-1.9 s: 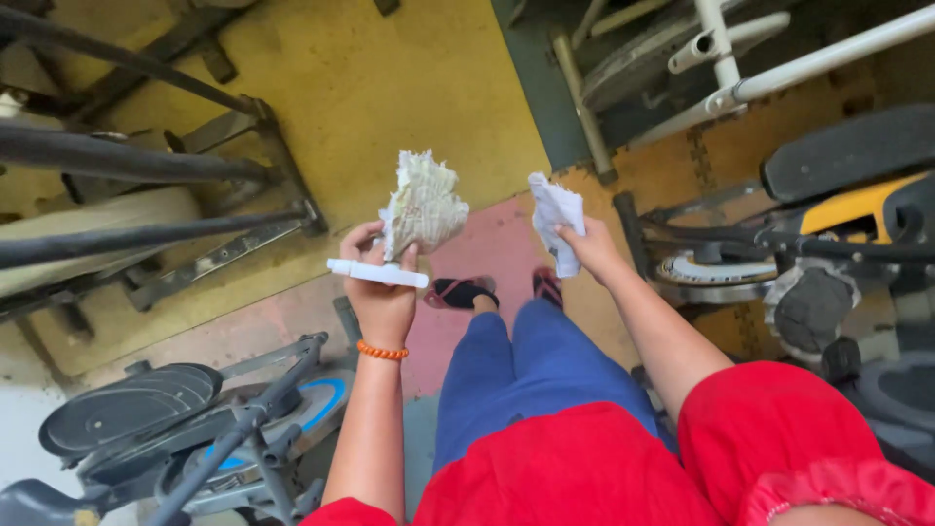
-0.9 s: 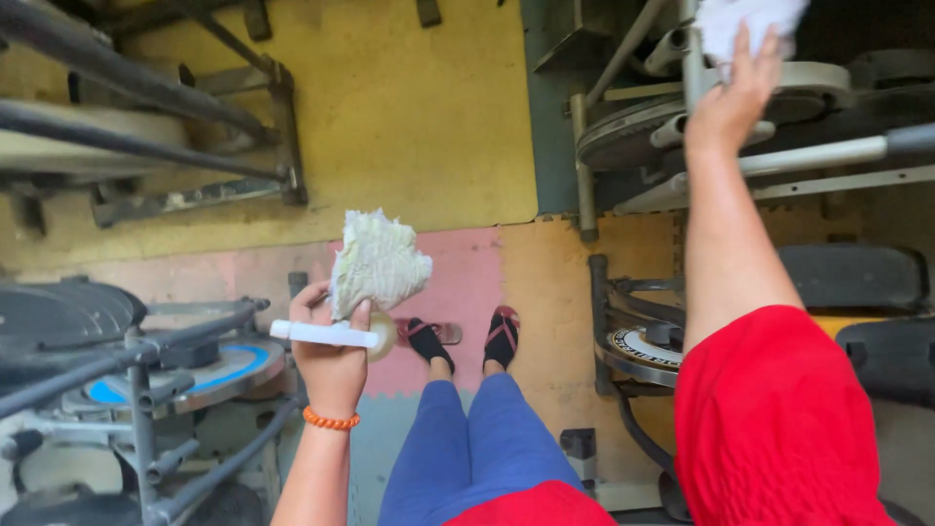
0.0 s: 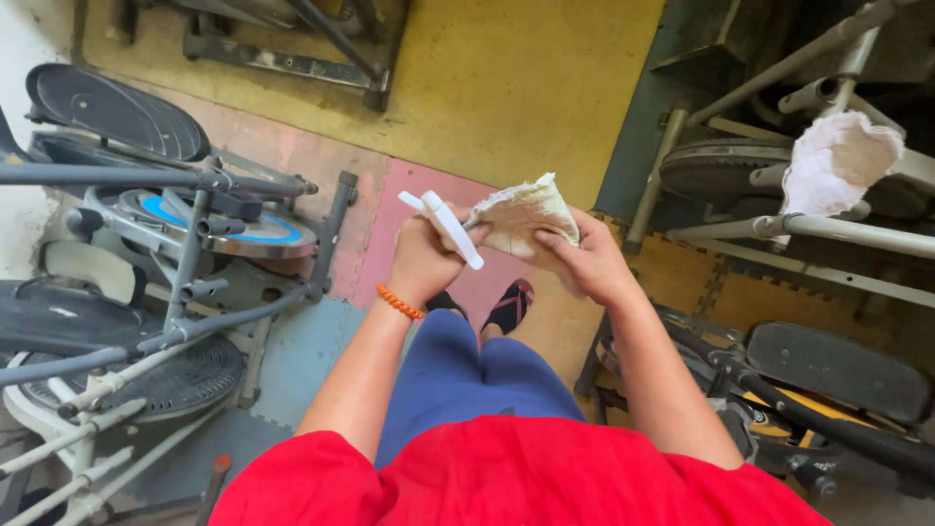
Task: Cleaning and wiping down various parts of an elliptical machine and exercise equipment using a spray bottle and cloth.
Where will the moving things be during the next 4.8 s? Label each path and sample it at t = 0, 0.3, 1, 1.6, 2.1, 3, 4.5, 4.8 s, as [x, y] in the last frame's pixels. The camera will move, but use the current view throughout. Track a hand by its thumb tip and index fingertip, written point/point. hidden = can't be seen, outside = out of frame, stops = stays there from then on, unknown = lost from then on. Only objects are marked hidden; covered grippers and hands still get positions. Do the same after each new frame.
frayed pale green and lilac rag: [526, 213] [548, 132] outside outside outside outside outside outside
white spray bottle: [446, 234] [427, 200] outside outside outside outside outside outside
left hand: [483, 235]/[480, 221] [475, 186]/[476, 147] [451, 37]/outside outside outside outside outside outside
right hand: [531, 236]/[533, 212] [530, 175]/[533, 148] [384, 59]/outside outside outside outside outside outside

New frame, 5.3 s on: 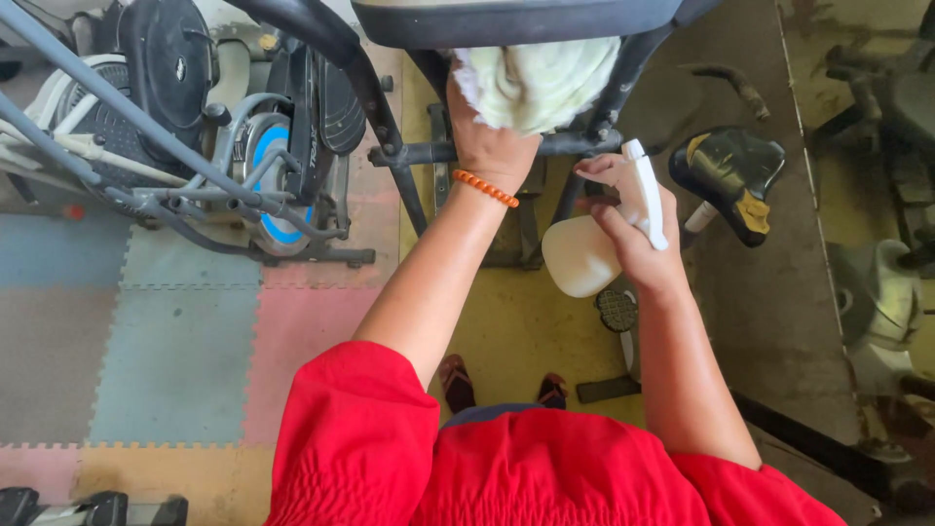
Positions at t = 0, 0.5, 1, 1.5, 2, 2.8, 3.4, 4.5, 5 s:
frayed pale green and lilac rag: [535, 82] [519, 51] [547, 144] [619, 101] [629, 103] [547, 77] [570, 73] [455, 73] [532, 80]
white spray bottle: [602, 234] [600, 238] [614, 248] [614, 210] [584, 198] [467, 156] [445, 138] [361, 122] [381, 127]
left hand: [527, 90]/[510, 81] [525, 83]/[510, 63] [545, 186]/[566, 130] [632, 267]/[605, 150] [615, 210]/[611, 170] [489, 151]/[471, 60] [468, 133]/[460, 37] [402, 119]/[383, 18] [419, 128]/[399, 23]
right hand: [592, 203]/[585, 177] [597, 222]/[582, 185] [603, 231]/[608, 155] [593, 217]/[575, 175] [648, 160]/[635, 99] [595, 41]/outside [541, 139]/[530, 113] [449, 128]/[414, 80] [501, 115]/[485, 86]

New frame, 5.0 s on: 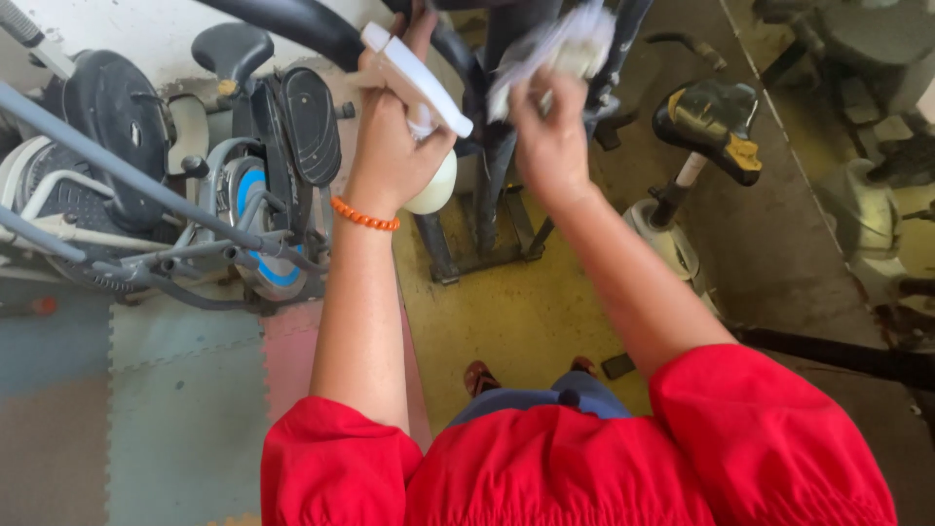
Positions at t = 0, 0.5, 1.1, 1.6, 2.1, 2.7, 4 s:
frayed pale green and lilac rag: [555, 56] [524, 76] [509, 99] [519, 84] [523, 67] [554, 45] [617, 144]
white spray bottle: [421, 129] [424, 131] [432, 135] [443, 162] [440, 188] [462, 215] [602, 212]
left hand: [454, 124]/[433, 16] [456, 131]/[441, 28] [465, 136]/[446, 34] [476, 155]/[464, 71] [463, 194]/[484, 144] [484, 228]/[479, 211] [608, 179]/[572, 151]
right hand: [524, 99]/[512, 70] [515, 118]/[503, 90] [512, 138]/[494, 100] [509, 128]/[500, 95] [509, 107]/[499, 80] [530, 104]/[527, 63] [626, 170]/[610, 136]

